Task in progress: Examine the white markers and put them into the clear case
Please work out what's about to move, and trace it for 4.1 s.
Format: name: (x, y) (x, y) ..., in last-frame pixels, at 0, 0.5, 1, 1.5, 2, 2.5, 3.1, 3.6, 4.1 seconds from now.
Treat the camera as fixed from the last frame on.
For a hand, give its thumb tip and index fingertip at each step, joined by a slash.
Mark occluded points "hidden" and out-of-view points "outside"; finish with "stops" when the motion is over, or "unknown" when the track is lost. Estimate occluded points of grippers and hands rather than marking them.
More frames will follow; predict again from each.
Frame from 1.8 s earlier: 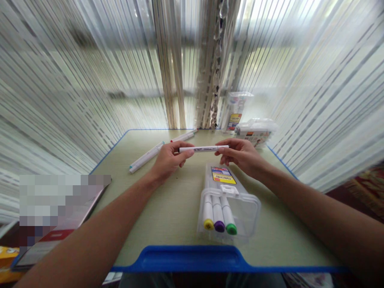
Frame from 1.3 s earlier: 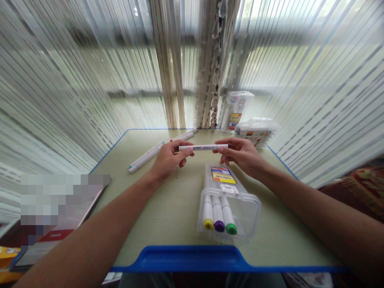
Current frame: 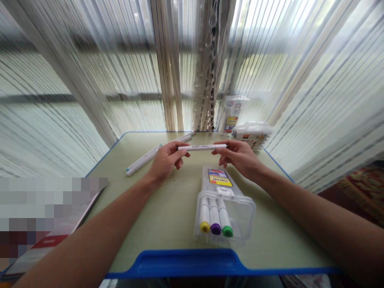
left hand: (189, 150)/(190, 147) (187, 142)/(189, 156) (186, 142)/(186, 160) (193, 151)/(191, 144) (201, 160)/(199, 148) (200, 159)/(199, 147) (196, 157)/(192, 154) (197, 155)/(191, 152) (200, 158)/(195, 154)

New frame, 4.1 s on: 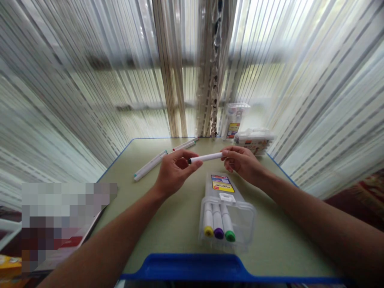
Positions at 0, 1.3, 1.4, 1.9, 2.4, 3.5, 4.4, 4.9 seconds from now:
white marker with black cap: (206, 158) (207, 156) (207, 156) (205, 155) (209, 156) (209, 157) (210, 150) (303, 158)
left hand: (203, 164)/(199, 160) (199, 160)/(197, 156) (199, 160)/(197, 157) (198, 160)/(195, 156) (199, 161)/(194, 158) (203, 163)/(199, 159) (194, 154)/(193, 154) (195, 161)/(203, 158)
right hand: (222, 153)/(222, 155) (219, 158)/(217, 153) (219, 158)/(217, 153) (220, 156)/(219, 152) (218, 162)/(219, 154) (221, 156)/(220, 153) (225, 154)/(224, 146) (340, 167)/(348, 145)

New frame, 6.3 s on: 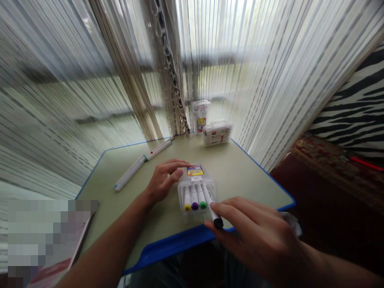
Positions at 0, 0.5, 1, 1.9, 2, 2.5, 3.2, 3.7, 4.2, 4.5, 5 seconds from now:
white marker with black cap: (211, 205) (210, 200) (209, 199) (208, 196) stops
white marker with teal cap: (132, 173) (132, 173) (132, 173) (132, 173) (132, 173) (132, 173) (132, 173) (131, 170) (132, 167) (157, 153) (179, 156)
left hand: (184, 170)/(193, 168) (184, 170)/(193, 168) (184, 171)/(193, 168) (185, 171)/(193, 168) (185, 171)/(193, 168) (183, 169)/(190, 167) (155, 160)/(156, 154) (142, 166)/(141, 162) (140, 160)/(138, 162) (164, 151)/(163, 147) (183, 158)/(184, 153)
right hand: (215, 220)/(211, 217) (212, 212)/(210, 205) (213, 214)/(212, 205) (217, 209)/(213, 209) (217, 208)/(212, 207) (220, 165)/(217, 167) (195, 151)/(193, 152) (196, 151)/(193, 152) (196, 151)/(194, 153) (193, 145)/(194, 150) (185, 155)/(184, 152)

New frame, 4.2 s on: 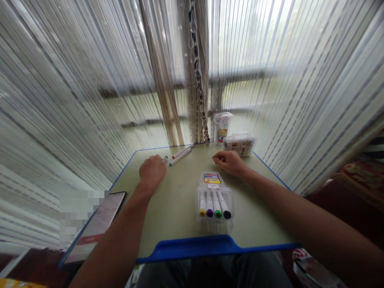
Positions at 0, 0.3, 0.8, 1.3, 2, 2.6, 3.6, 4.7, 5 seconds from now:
white marker with teal cap: (156, 167) (180, 157) (198, 162) (200, 154) (202, 155) (196, 154) stops
left hand: (163, 162)/(161, 163) (185, 156)/(185, 152) (202, 165)/(204, 160) (190, 158)/(191, 154) (195, 160)/(197, 155) (184, 156)/(187, 154) (188, 158)/(188, 155) (191, 160)/(189, 157) (186, 157)/(188, 155)
right hand: (215, 160)/(212, 162) (213, 153)/(212, 159) (204, 162)/(203, 159) (216, 151)/(216, 150) (219, 153)/(218, 152) (212, 155)/(211, 152) stops

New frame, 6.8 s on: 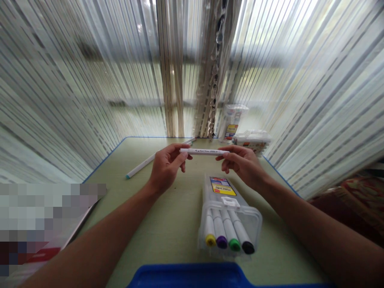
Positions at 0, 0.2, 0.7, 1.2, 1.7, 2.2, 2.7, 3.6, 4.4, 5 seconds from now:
left hand: (190, 153)/(191, 148) (192, 154)/(192, 149) (194, 156)/(192, 150) (188, 151)/(190, 149) (182, 149)/(188, 147) (186, 150)/(189, 149) (195, 154)/(192, 151) (190, 153)/(193, 150) (187, 149)/(190, 149) (189, 149)/(191, 149)
right hand: (221, 154)/(219, 152) (222, 154)/(220, 153) (222, 154)/(220, 152) (219, 156)/(219, 151) (222, 153)/(219, 148) (224, 152)/(219, 146) (219, 155)/(218, 151) (223, 150)/(219, 150) stops

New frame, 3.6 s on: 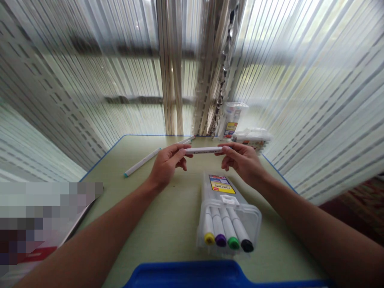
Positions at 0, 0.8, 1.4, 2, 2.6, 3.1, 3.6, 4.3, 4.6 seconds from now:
left hand: (189, 151)/(192, 148) (186, 147)/(189, 146) (188, 147)/(190, 147) (187, 149)/(191, 148) (195, 154)/(193, 151) (191, 147)/(191, 149) (184, 144)/(188, 145) (199, 157)/(193, 156) (196, 154)/(194, 152)

